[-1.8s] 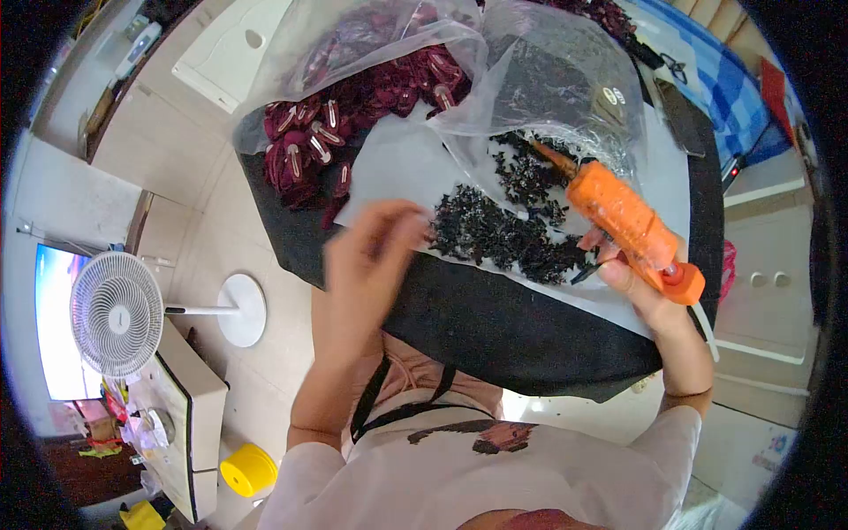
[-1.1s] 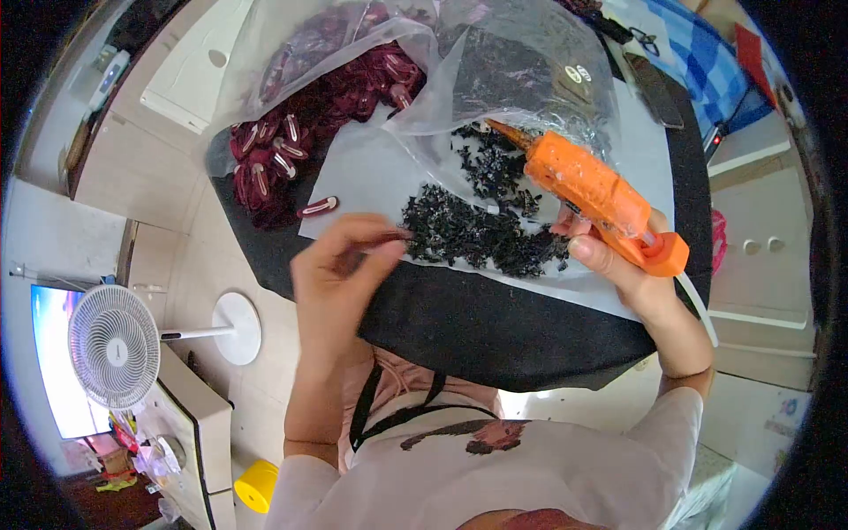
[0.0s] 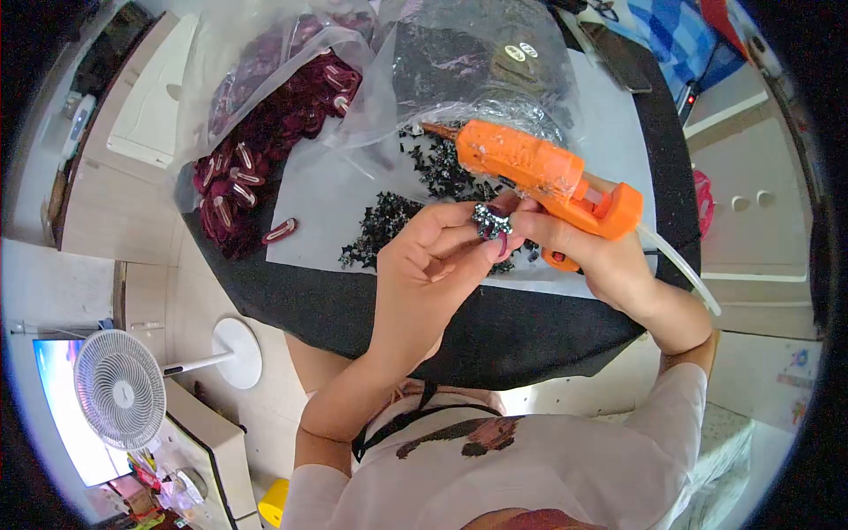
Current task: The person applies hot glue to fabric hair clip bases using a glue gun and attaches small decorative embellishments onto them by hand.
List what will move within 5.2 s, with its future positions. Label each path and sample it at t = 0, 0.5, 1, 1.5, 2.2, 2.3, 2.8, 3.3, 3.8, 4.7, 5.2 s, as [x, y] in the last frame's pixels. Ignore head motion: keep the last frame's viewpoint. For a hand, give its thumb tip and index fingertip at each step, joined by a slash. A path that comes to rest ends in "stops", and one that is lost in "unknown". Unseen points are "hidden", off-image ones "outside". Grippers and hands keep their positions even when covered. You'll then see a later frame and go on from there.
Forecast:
orange hot glue gun: [537, 170] [534, 171] [604, 171] [598, 154] [589, 152] [587, 152] [586, 152] [567, 158] [515, 227] [598, 158] [581, 176]
maroon fabric hair clip: [500, 236] [499, 239] [474, 233] [461, 243] [455, 249] [457, 254] [468, 248] [468, 243] [490, 255] [461, 254] [451, 248]
black beaded embellishment: [490, 221] [492, 220] [465, 218] [449, 228] [459, 229] [460, 229] [467, 230] [469, 221] [486, 245] [452, 239] [442, 238]
left hand: [495, 248]/[492, 213] [490, 243]/[490, 216] [438, 209]/[474, 214] [413, 209]/[466, 234] [436, 226]/[458, 253] [437, 225]/[456, 250] [444, 224]/[474, 226] [439, 225]/[475, 215] [503, 282]/[489, 220] [457, 247]/[470, 240] [416, 220]/[460, 233]
right hand: [522, 233]/[522, 203] [525, 231]/[518, 192] [569, 222]/[552, 179] [576, 204]/[555, 161] [567, 204]/[547, 165] [564, 204]/[546, 165] [561, 200]/[543, 166] [545, 212]/[535, 174] [504, 264]/[517, 225] [546, 209]/[558, 170] [534, 227]/[551, 184]

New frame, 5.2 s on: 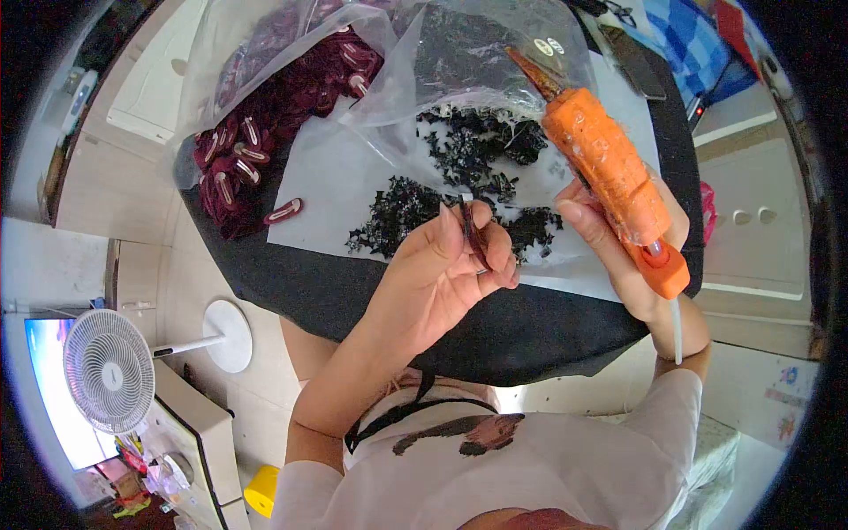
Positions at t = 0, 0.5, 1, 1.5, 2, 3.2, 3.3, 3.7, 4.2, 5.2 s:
orange hot glue gun: [610, 175] [595, 194] [587, 208] [592, 203] [593, 211] [587, 204] [585, 204] [582, 203] [661, 140] [642, 120]
maroon fabric hair clip: [474, 237] [475, 237] [478, 257] [477, 250] [470, 267] [499, 239] [502, 240] [497, 246] [104, 359] hidden
black beaded embellishment: [465, 227] [471, 225] hidden hidden hidden [498, 225] [504, 227] [495, 237] [103, 422] hidden
left hand: [439, 206]/[484, 222] [456, 213]/[503, 227] [455, 214]/[484, 258] [429, 205]/[500, 253] [451, 213]/[468, 263] [501, 249]/[508, 205] [500, 249]/[508, 207] [490, 252]/[499, 238] [107, 261]/[57, 230] [504, 202]/[511, 174]
right hand: [559, 222]/[580, 181] [563, 225]/[577, 179] [560, 227]/[580, 198] [563, 225]/[583, 191] [562, 231]/[588, 201] [558, 228]/[585, 195] [558, 228]/[585, 194] [557, 228]/[582, 194] [614, 174]/[625, 146] [614, 152]/[600, 118]

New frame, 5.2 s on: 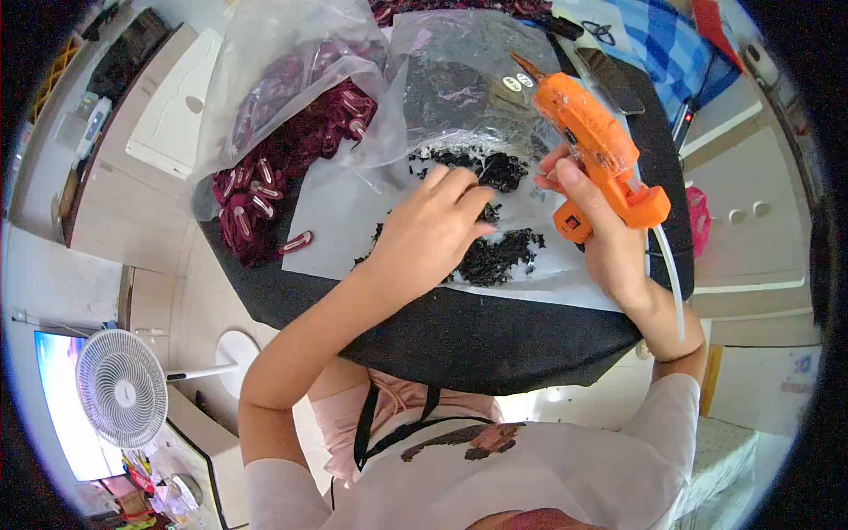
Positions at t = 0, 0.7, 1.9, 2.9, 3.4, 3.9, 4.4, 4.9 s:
orange hot glue gun: [592, 139] [544, 177] [522, 198] [503, 247] [505, 241] [508, 238] stops
black beaded embellishment: hidden [474, 236] [487, 245] [402, 223] stops
left hand: [485, 227]/[488, 201] [456, 236]/[454, 222] [454, 254]/[455, 236] [386, 230]/[387, 221] [388, 230]/[388, 224] unknown
right hand: [566, 172]/[557, 143] [526, 213]/[520, 193] [516, 244]/[510, 222] [502, 289]/[517, 264] [506, 284]/[519, 263] [507, 279]/[521, 260] stops

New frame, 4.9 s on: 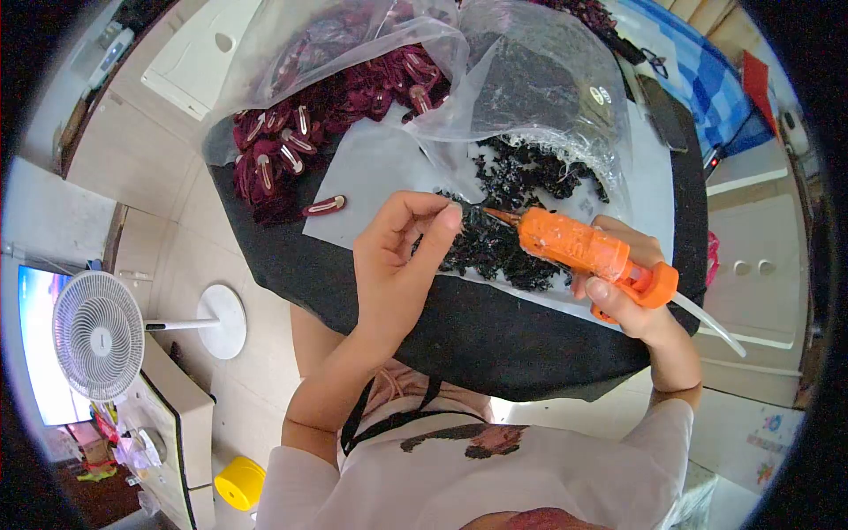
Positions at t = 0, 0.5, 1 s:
orange hot glue gun: [586, 249] [594, 250] [608, 232]
black beaded embellishment: [470, 215] [465, 215] [549, 307]
left hand: [452, 215]/[453, 209] [446, 210]/[447, 207] [539, 285]/[545, 291]
right hand: [580, 290]/[587, 276] [605, 282]/[590, 289] [586, 278]/[581, 255]

